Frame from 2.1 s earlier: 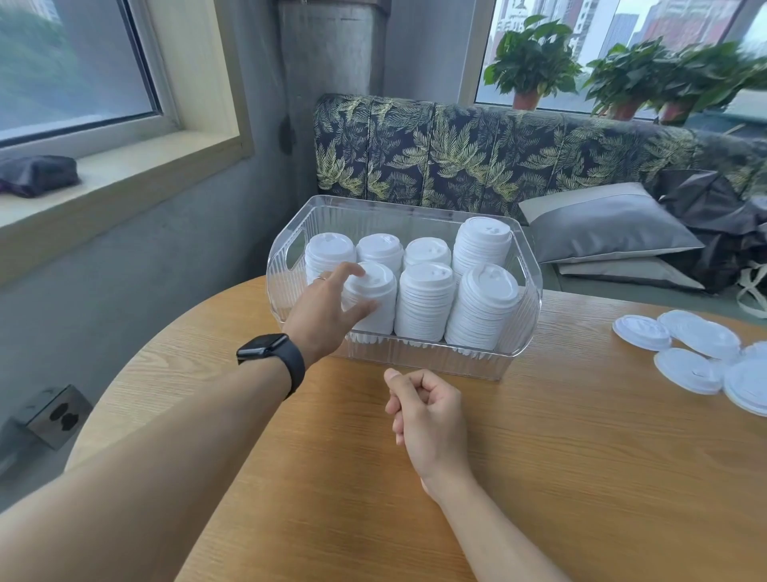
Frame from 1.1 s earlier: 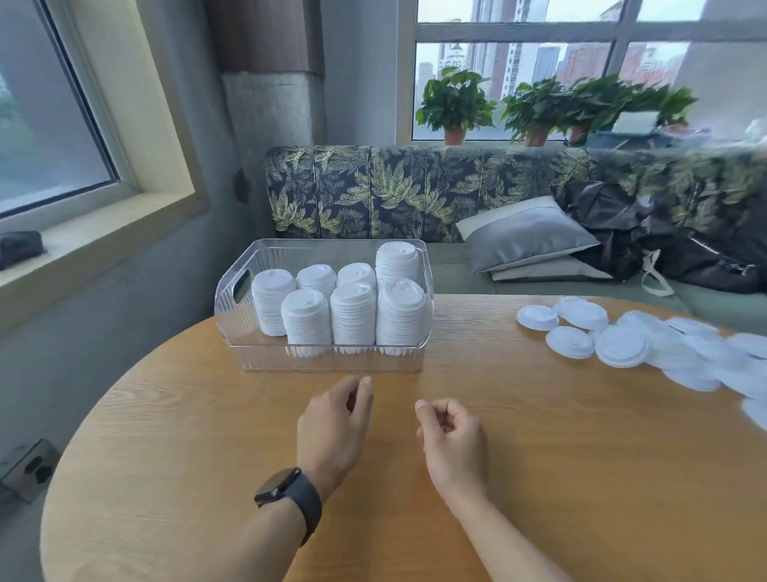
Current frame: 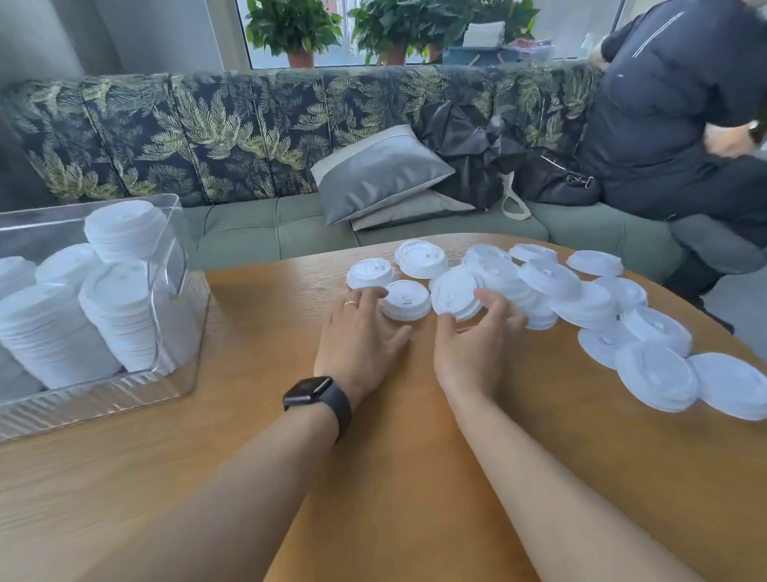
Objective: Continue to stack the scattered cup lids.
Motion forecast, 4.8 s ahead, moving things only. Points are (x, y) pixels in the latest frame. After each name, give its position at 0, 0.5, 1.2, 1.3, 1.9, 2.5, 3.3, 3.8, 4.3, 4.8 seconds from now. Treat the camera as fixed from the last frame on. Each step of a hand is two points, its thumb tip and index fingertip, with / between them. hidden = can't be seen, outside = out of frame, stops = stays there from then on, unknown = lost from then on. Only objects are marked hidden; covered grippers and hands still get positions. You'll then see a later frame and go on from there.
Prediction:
white cup lid stack: (405, 300) (408, 300) (350, 369) (332, 397) (247, 549) (281, 550) (288, 537) (273, 525) stops
white cup lid: (457, 293) (459, 293) (410, 374) (395, 397) (333, 516) (321, 539) (303, 545) hidden hidden hidden
left hand: (408, 323)/(384, 293) (428, 307)/(398, 278) (374, 398)/(328, 345) (356, 430)/(309, 369) outside/(213, 502) outside/(242, 517) outside/(237, 581) (210, 577)/(221, 551) outside/(223, 551) outside/(229, 561)
right hand: (448, 311)/(473, 292) (464, 303)/(501, 288) (428, 367)/(426, 357) (413, 392)/(411, 380) (338, 519)/(330, 496) (335, 534)/(311, 518) (317, 533)/(316, 506) (280, 577)/(301, 520) outside/(297, 525) outside/(290, 536)

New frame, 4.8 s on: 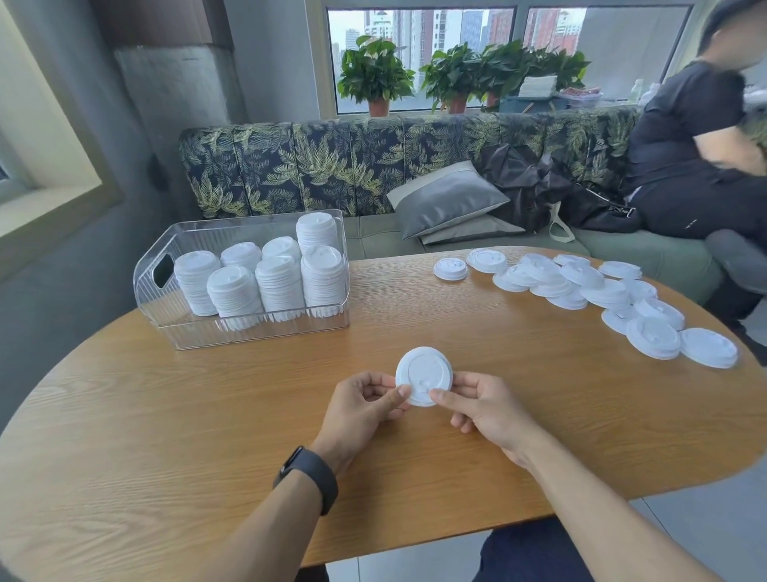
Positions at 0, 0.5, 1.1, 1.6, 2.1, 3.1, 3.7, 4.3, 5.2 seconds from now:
white cup lid stack: (424, 376) (429, 372) (444, 345) (421, 289) (419, 271) (408, 317) (397, 359) (408, 366) (414, 366)
white cup lid: (451, 269) (451, 269) (451, 269) (451, 269) (448, 266) (452, 311) (426, 358) (427, 364) hidden
left hand: (411, 388)/(401, 387) (412, 380)/(407, 382) (454, 368)/(436, 322) (435, 305)/(409, 278) (431, 284)/(409, 262) (422, 332)/(390, 304) (419, 380)/(371, 343) (425, 391)/(381, 352) (422, 385)/(380, 351)
right hand: (431, 390)/(431, 378) (440, 376)/(437, 365) (462, 334)/(458, 327) (455, 298)/(461, 285) (438, 269)/(462, 253) (426, 324)/(458, 296) (414, 382)/(418, 357) (445, 372)/(425, 379) (424, 367)/(419, 369)

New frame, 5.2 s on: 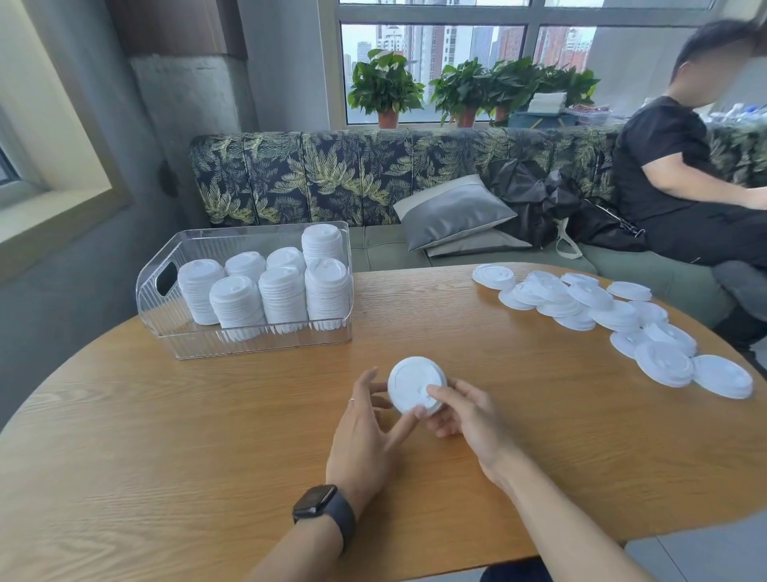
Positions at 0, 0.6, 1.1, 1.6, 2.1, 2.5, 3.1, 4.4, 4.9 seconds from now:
white cup lid stack: (417, 386) (405, 381) (401, 388) (406, 401) (408, 396) (418, 369) (441, 316) (436, 292) (434, 293)
left hand: (424, 408)/(382, 370) (388, 384)/(384, 397) (384, 381)/(384, 396) (389, 385)/(387, 405) (394, 389)/(393, 402) (405, 363)/(401, 376) (430, 308)/(425, 321) (426, 284)/(422, 296) (424, 284)/(422, 297)
right hand: (427, 389)/(422, 390) (416, 401)/(416, 384) (421, 384)/(414, 386) (421, 385)/(417, 383) (430, 379)/(424, 383) (454, 369)/(447, 370) (487, 309)/(489, 303) (472, 277)/(504, 264) (465, 280)/(495, 267)

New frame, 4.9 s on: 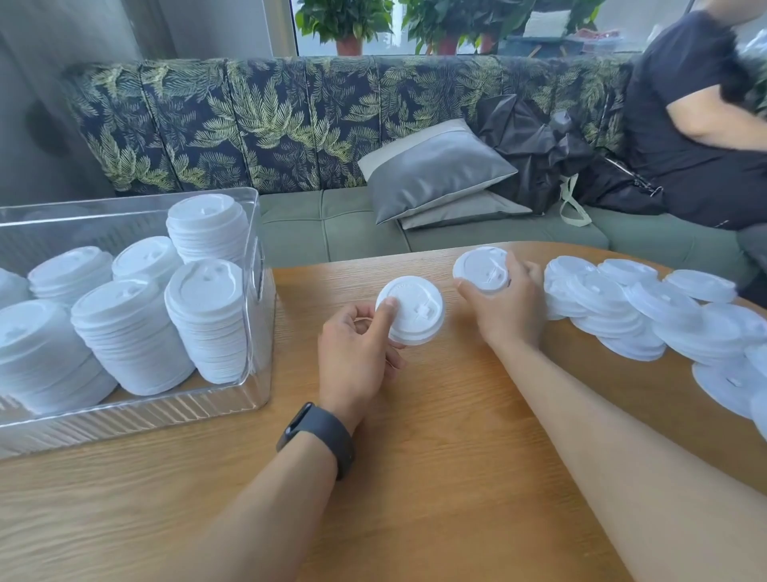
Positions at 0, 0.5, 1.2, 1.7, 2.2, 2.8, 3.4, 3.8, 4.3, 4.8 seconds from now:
white cup lid stack: (410, 310) (387, 390) outside outside outside outside outside outside outside outside
white cup lid: (483, 270) (472, 373) outside outside outside outside hidden hidden hidden hidden
left hand: (392, 297)/(389, 315) (359, 384)/(363, 406) outside outside outside outside outside outside outside outside
right hand: (457, 279)/(503, 255) (435, 382)/(488, 350) outside/(457, 552) outside/(425, 564) outside/(417, 573) outside outside outside outside outside

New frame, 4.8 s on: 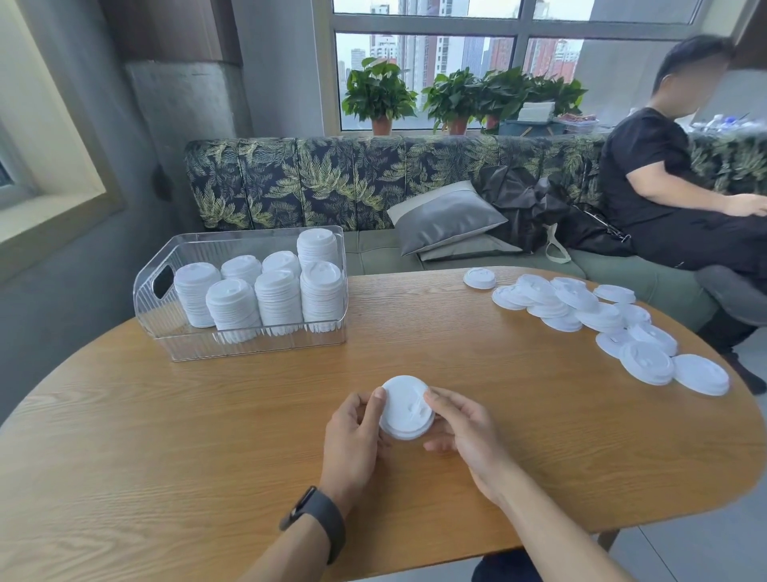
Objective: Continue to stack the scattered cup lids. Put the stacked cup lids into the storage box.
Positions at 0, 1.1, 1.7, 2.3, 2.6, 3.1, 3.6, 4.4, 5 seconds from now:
white cup lid stack: (405, 407) (378, 406) (288, 395) (231, 376) (209, 311) hidden hidden (197, 346) (197, 338)
left hand: (380, 389)/(387, 408) (394, 435)/(358, 374) (289, 418)/(258, 370) (232, 396)/(206, 341) (207, 334)/(183, 288) (202, 324)/(180, 306) (204, 325)/(191, 313) (202, 316)/(198, 317) (271, 334)/(277, 354)
right hand: (426, 393)/(415, 391) (383, 389)/(372, 386) (282, 387)/(279, 385) (213, 371)/(214, 371) (214, 319)/(199, 331) (222, 359)/(216, 367) (223, 360)/(218, 367) (232, 361)/(227, 368) (343, 368)/(337, 375)

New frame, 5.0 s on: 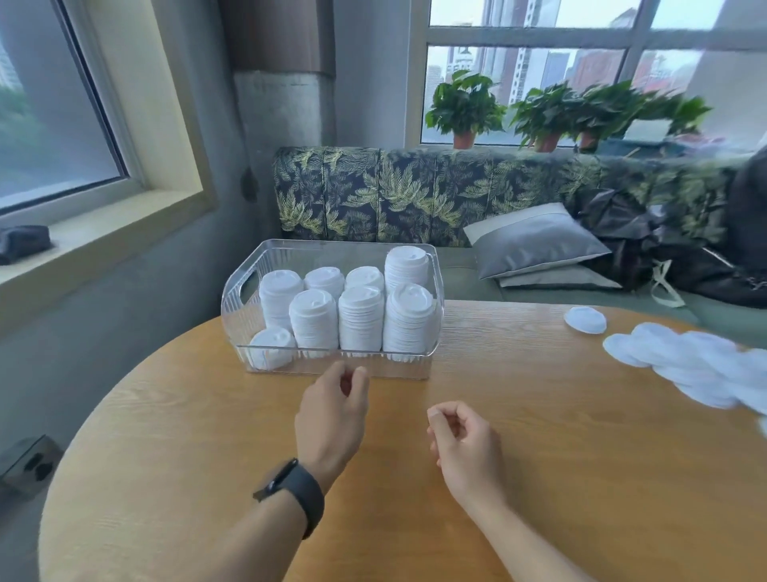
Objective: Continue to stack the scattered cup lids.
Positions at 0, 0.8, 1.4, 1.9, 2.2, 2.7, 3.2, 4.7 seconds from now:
white cup lid: (658, 343) (658, 343) (658, 343) (664, 355) (660, 356) (628, 383) (504, 412) (499, 428)
white cup lid: (737, 366) (737, 366) (737, 366) (738, 365) (726, 360) (683, 373) (599, 416) (518, 438)
left hand: (359, 366)/(364, 390) (595, 413)/(601, 409) (659, 370)/(636, 339) (697, 365)/(670, 322) (697, 373)/(670, 329) (674, 405)/(639, 352) (541, 437)/(511, 389) (542, 466)/(491, 399)
right hand: (433, 415)/(427, 423) (660, 410)/(667, 398) (721, 360)/outside (724, 361)/outside (713, 363)/(765, 359) (666, 388)/(711, 373) (583, 439)/(624, 412) (539, 454)/(537, 423)

